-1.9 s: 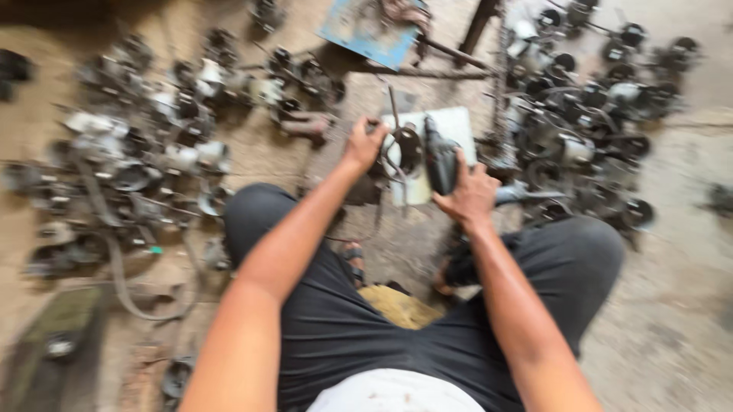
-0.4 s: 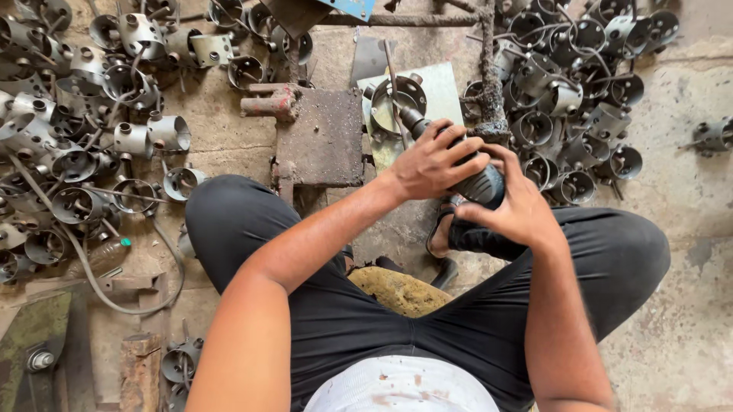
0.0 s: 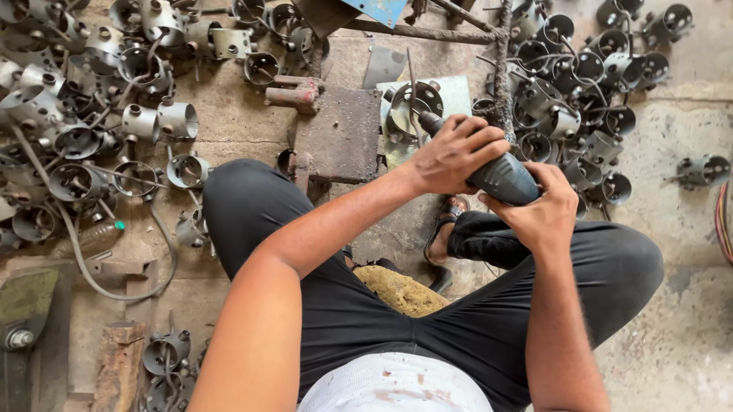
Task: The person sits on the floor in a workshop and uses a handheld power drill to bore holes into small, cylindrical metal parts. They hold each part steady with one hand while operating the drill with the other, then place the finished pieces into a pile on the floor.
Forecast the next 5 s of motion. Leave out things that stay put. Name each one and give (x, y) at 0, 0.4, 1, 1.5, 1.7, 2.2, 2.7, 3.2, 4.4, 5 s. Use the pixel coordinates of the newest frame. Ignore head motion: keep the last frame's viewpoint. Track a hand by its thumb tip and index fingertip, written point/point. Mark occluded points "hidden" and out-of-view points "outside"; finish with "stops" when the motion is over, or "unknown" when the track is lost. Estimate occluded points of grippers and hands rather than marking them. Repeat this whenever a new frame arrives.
black power drill with red band: (483, 165) (489, 148) (504, 151) (508, 161) (512, 160) (511, 165) (499, 94) (492, 90) stops
left hand: (476, 186)/(508, 146) (494, 175)/(525, 133) (430, 141)/(429, 78) (429, 143)/(430, 79) (429, 144)/(429, 80) (429, 144)/(430, 80) (435, 140)/(433, 79) (430, 141)/(429, 79) stops
right hand: (484, 198)/(518, 168) (487, 184)/(515, 135) (511, 183)/(532, 133) (511, 190)/(534, 143) (515, 190)/(538, 143) (516, 193)/(536, 148) (512, 132)/(526, 83) (516, 121)/(514, 69) stops

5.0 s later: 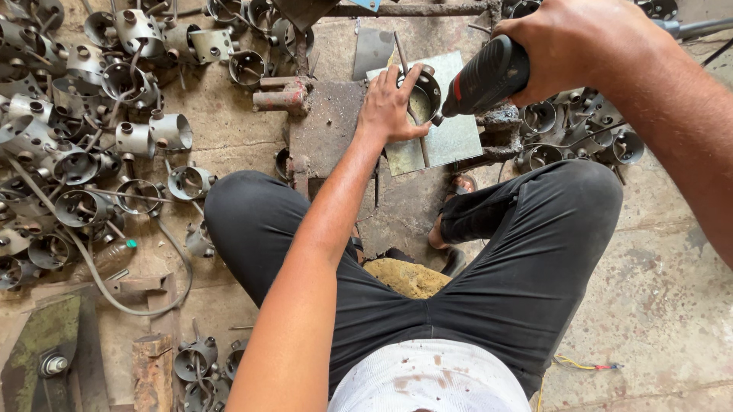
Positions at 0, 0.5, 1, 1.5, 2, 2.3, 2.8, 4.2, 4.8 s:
black power drill with red band: (487, 78) (486, 80) (482, 84) (481, 87) (481, 84) (479, 84) stops
right hand: (518, 104)/(510, 50) (519, 101)/(504, 57) (520, 101)/(495, 59) (518, 99)/(494, 63) (518, 102)/(497, 59) (514, 104)/(496, 63) (514, 110)/(500, 52) (498, 111)/(501, 66) (506, 113)/(501, 66)

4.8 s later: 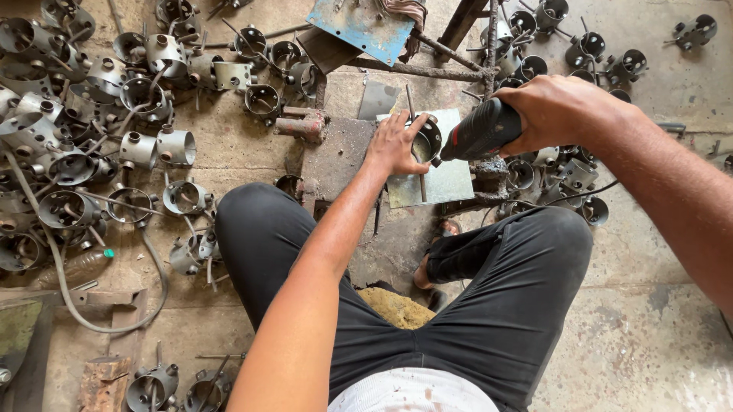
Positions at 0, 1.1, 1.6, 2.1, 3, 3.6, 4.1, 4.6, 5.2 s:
black power drill with red band: (481, 129) (514, 149) (522, 151) (501, 105) (492, 106) stops
left hand: (425, 169)/(424, 114) (439, 156)/(424, 109) stops
right hand: (507, 156)/(504, 118) (533, 176)/(540, 126) (535, 178)/(545, 129) (518, 134)/(526, 84) (513, 133)/(522, 84) (512, 133)/(517, 85) (515, 133)/(511, 80) (515, 136)/(521, 90) (516, 132)/(519, 94)

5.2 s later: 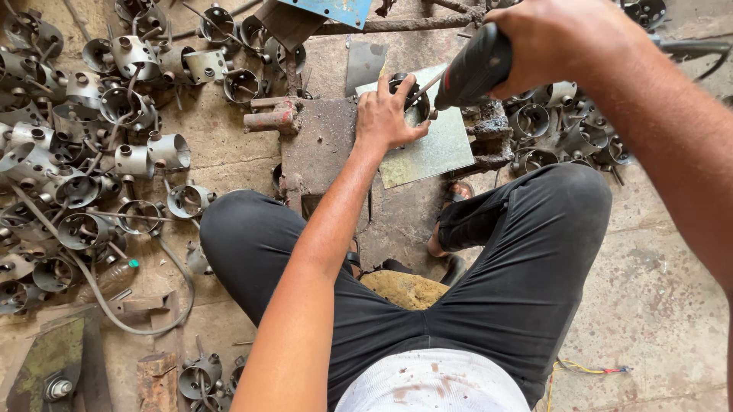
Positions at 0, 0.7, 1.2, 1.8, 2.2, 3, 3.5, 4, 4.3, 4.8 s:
right hand: (504, 97)/(503, 49) (504, 99)/(494, 50) (512, 94)/(499, 50) (509, 97)/(499, 56) (505, 97)/(496, 49) (503, 98)/(495, 48) (503, 98)/(493, 50) (525, 89)/(478, 26) (502, 103)/(492, 46) (495, 103)/(491, 59)

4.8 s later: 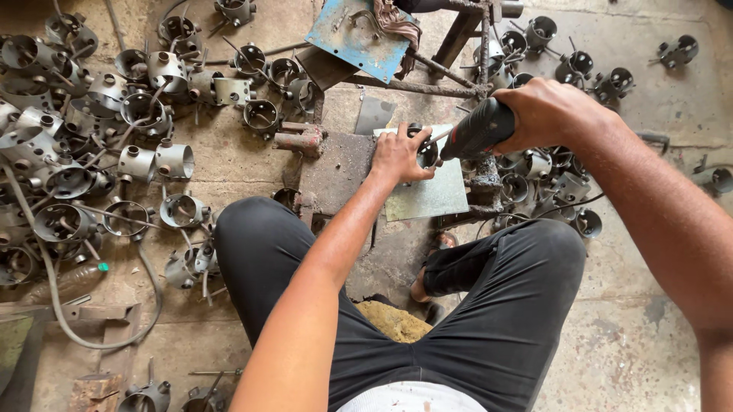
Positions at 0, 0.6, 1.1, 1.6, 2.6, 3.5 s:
black power drill with red band: (479, 129) (483, 132) (487, 134) (522, 117) (503, 135) (495, 106)
left hand: (432, 172)/(428, 128) (432, 177)/(431, 131) (434, 178)/(434, 133) (422, 184)/(442, 146) (442, 166)/(416, 122) (446, 164)/(417, 123)
right hand: (502, 150)/(499, 117) (507, 153)/(504, 120) (510, 155)/(504, 121) (551, 145)/(545, 87) (521, 157)/(525, 111) (515, 133)/(527, 93)

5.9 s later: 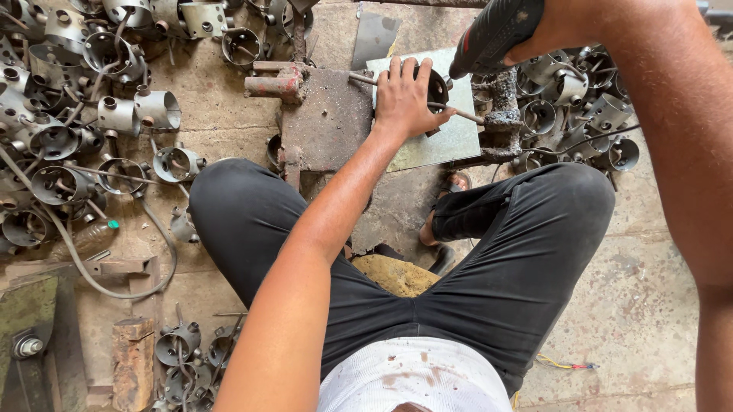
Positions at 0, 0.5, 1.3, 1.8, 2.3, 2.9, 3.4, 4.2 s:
black power drill with red band: (496, 32) (495, 37) (495, 45) (497, 44) (494, 41) (495, 34) (484, 42) (493, 49)

